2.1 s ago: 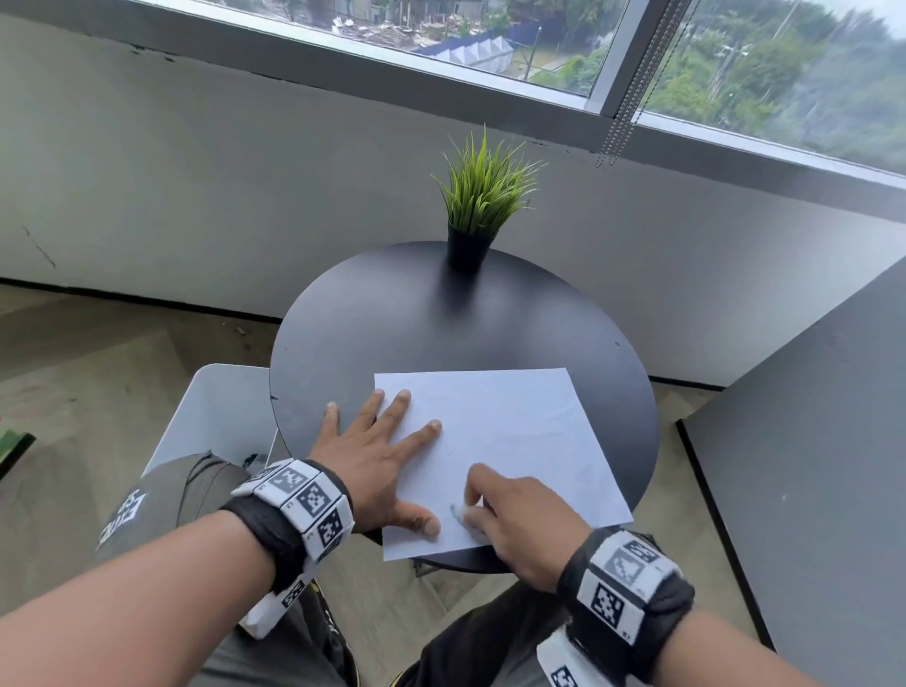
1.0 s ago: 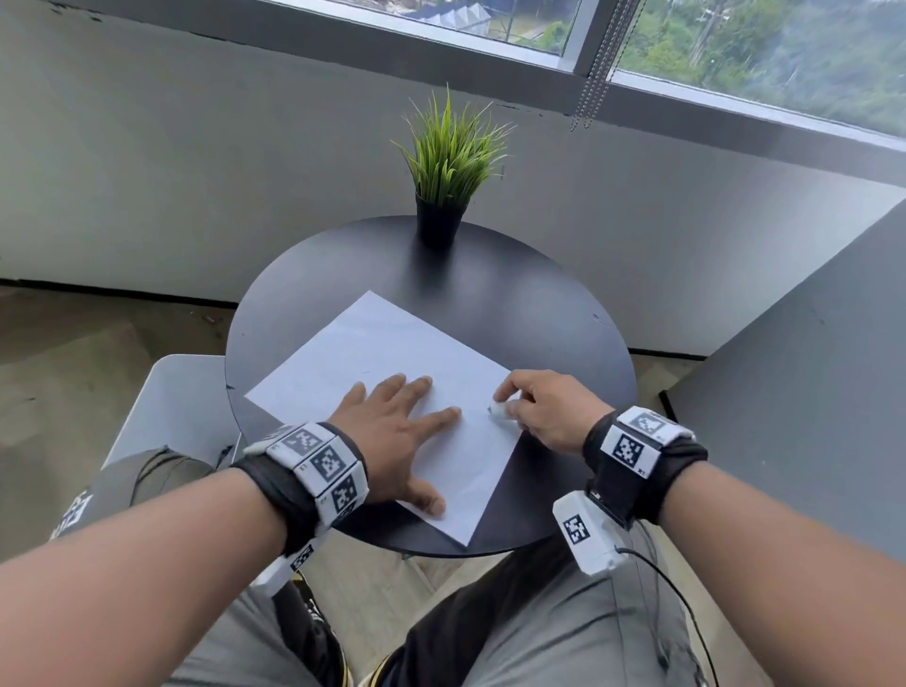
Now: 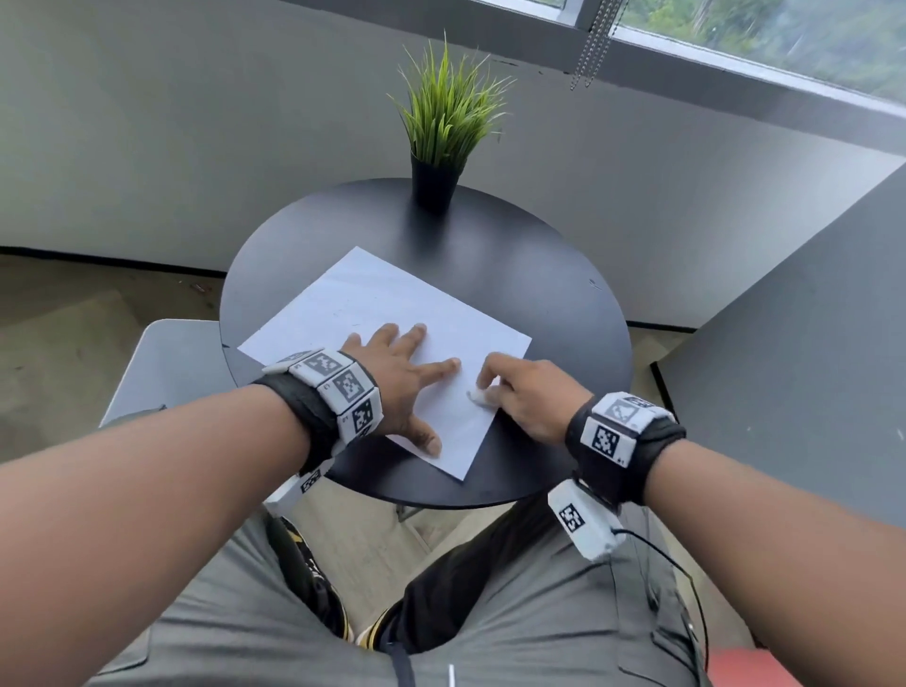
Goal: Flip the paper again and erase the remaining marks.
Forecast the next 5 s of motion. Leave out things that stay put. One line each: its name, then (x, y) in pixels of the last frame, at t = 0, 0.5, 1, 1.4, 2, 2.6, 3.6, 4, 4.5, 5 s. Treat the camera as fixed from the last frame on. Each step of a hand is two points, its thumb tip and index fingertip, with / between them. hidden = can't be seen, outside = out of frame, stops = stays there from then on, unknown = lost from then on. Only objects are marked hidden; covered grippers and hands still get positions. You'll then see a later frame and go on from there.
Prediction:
white paper sheet: (389, 351) (389, 351) (389, 351) (389, 351) (366, 355) (365, 360) (365, 360) (378, 368) (374, 363) (420, 235)
small white eraser: (481, 398) (460, 442) (469, 421) (489, 382) (494, 378) (468, 409) (545, 372) (558, 388) stops
left hand: (443, 452)/(457, 357) (439, 463)/(449, 353) (438, 461)/(451, 352) (435, 462)/(450, 355) (452, 439)/(472, 364) (448, 447)/(472, 360) (459, 413)/(462, 345) (337, 337)/(293, 297) (319, 299)/(316, 292) (304, 207)/(321, 168)
right hand: (474, 389)/(484, 389) (461, 440)/(467, 438) (464, 411)/(473, 409) (483, 376)/(492, 378) (496, 369)/(494, 368) (467, 404)/(470, 405) (542, 367)/(544, 368) (472, 427)/(463, 397) (482, 393)/(497, 398) (545, 281)/(557, 282)

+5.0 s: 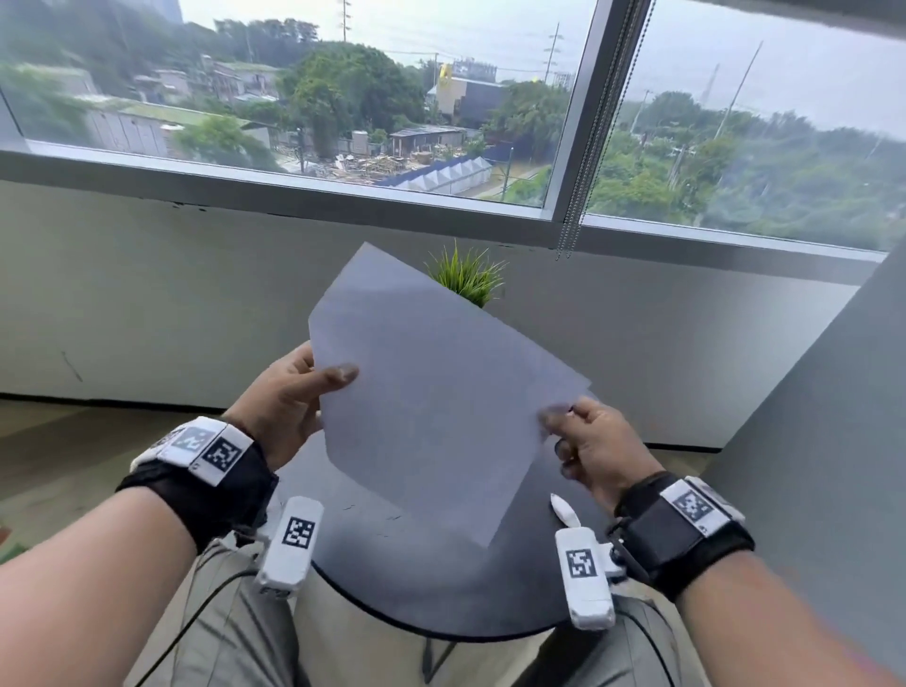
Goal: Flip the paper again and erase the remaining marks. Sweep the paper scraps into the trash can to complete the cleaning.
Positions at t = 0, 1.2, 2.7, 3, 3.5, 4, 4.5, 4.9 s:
white paper sheet: (436, 390) (482, 397) (499, 394) stops
small white eraser: (563, 510) (561, 498) (546, 409) stops
left hand: (357, 377)/(367, 346) (404, 419)/(402, 419) (438, 450)/(414, 412) (445, 492)/(435, 495) (426, 467)/(417, 444) (409, 462)/(408, 454) (406, 536)/(408, 509) (411, 578)/(393, 517)
right hand: (539, 416)/(548, 417) (551, 507)/(555, 498) (498, 516)/(499, 466) (484, 521)/(486, 482) (448, 488)/(441, 465) (437, 497)/(442, 479) (425, 531)/(422, 511) (413, 520)/(419, 498)

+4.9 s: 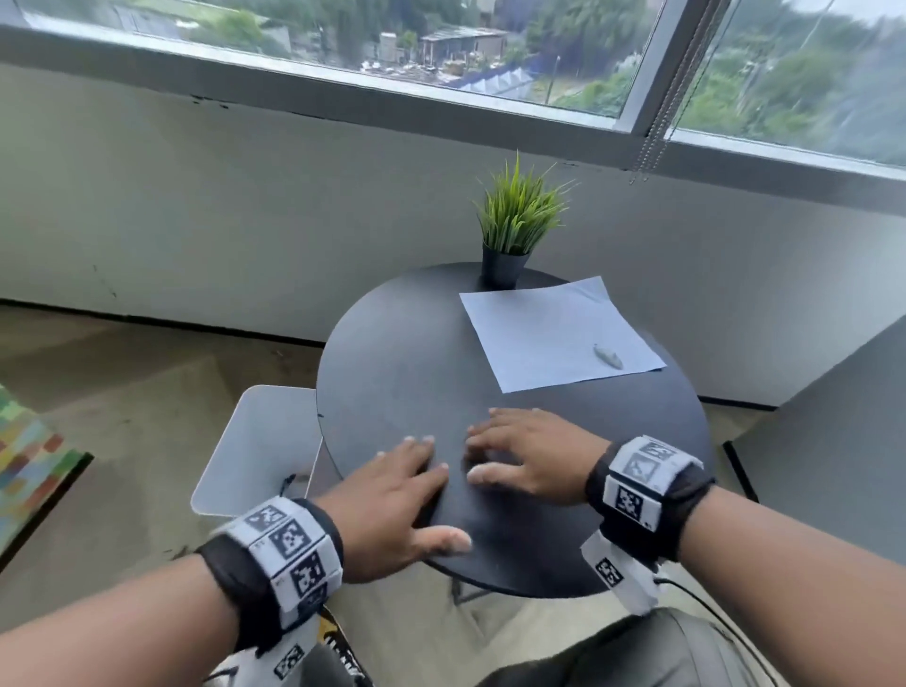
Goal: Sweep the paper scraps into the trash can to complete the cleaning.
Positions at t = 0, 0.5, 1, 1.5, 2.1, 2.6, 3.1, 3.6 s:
white trash can: (262, 453) (262, 453) (262, 453) (262, 453) (262, 453) (262, 453) (262, 453) (279, 480)
left hand: (474, 539)/(444, 463) (498, 499)/(467, 457) (518, 474)/(490, 452) (496, 495)/(473, 428) (498, 473)/(489, 429) (489, 479)/(482, 440) (431, 527)/(399, 428) (271, 439)/(235, 414)
right hand: (469, 471)/(471, 446) (490, 463)/(484, 419) (605, 464)/(642, 433) (564, 508)/(592, 459) (544, 460)/(558, 419) (497, 527)/(507, 461) (526, 513)/(574, 472) (431, 591)/(470, 502)

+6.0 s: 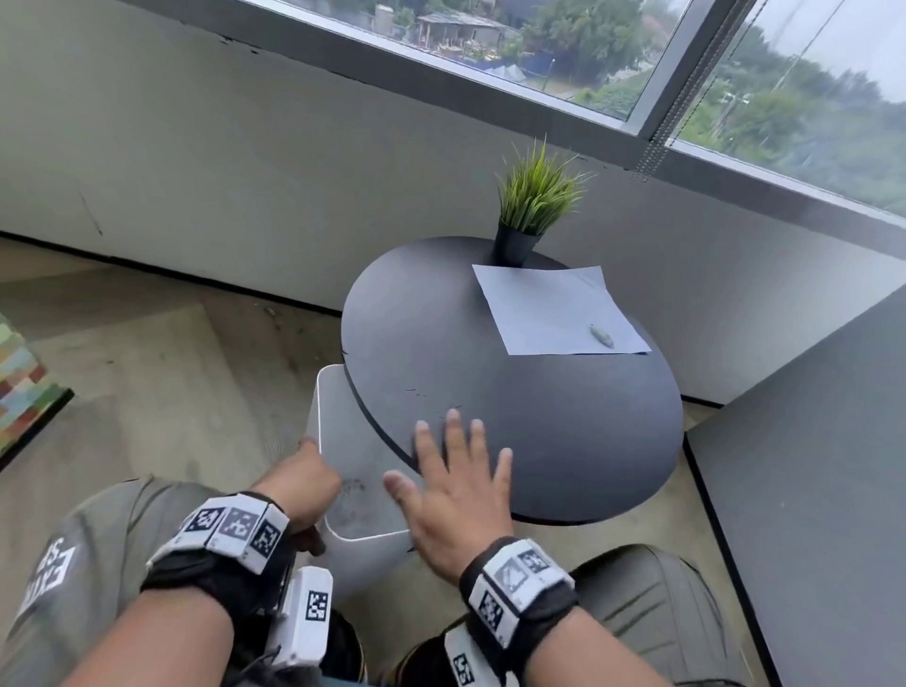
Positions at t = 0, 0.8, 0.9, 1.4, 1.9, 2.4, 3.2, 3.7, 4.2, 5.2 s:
white trash can: (354, 475) (366, 472) (365, 471) (357, 471) (362, 465) (363, 467) (363, 462) (363, 452) (362, 454) (363, 465)
left hand: (327, 472)/(321, 451) (318, 481)/(327, 470) (330, 478)/(337, 467) (339, 470)/(337, 457) (324, 468)/(326, 455) (316, 472)/(324, 460) (320, 465)/(320, 442) (324, 462)/(335, 439) (311, 469)/(322, 441) (329, 465)/(328, 457)
right hand: (396, 469)/(424, 420) (450, 478)/(489, 427) (382, 549)/(408, 465) (355, 481)/(386, 417) (405, 445)/(410, 385) (430, 393)/(453, 356) (402, 366)/(415, 324) (375, 357)/(372, 322) (340, 343)/(349, 337) (436, 428)/(461, 381)

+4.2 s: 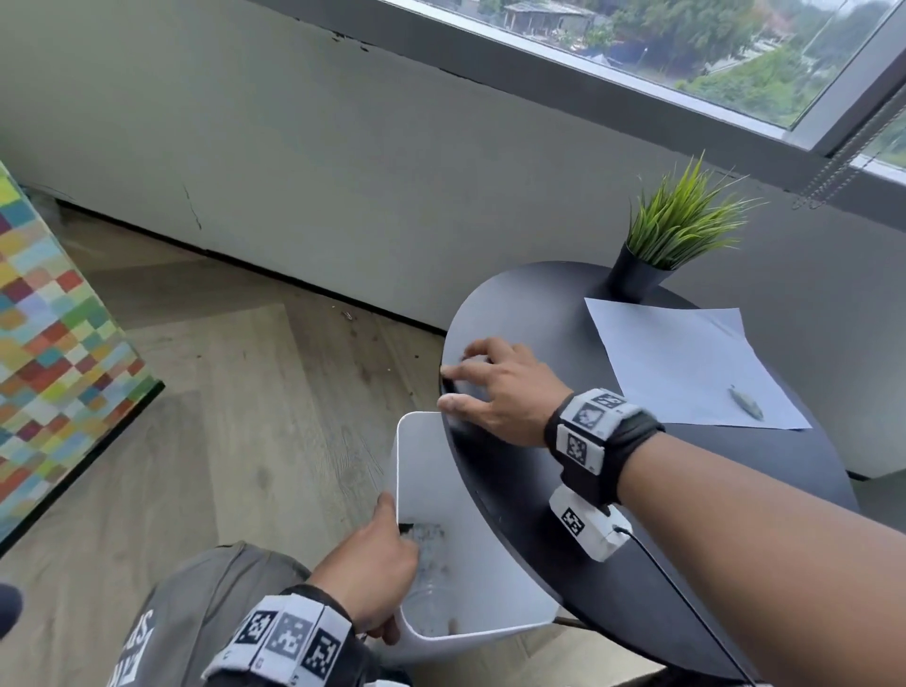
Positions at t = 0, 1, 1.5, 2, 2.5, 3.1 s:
white trash can: (460, 541) (459, 554) (435, 547) (458, 565) (464, 571) (394, 475)
left hand: (397, 544)/(409, 504) (420, 547)/(417, 531) (431, 560)/(429, 546) (418, 566)/(424, 563) (439, 575)/(431, 558) (369, 421)/(351, 422)
right hand: (442, 399)/(448, 384) (554, 524)/(581, 458) (463, 594)/(479, 501) (565, 623)/(590, 531) (569, 547)/(604, 489) (806, 590)/(797, 576)

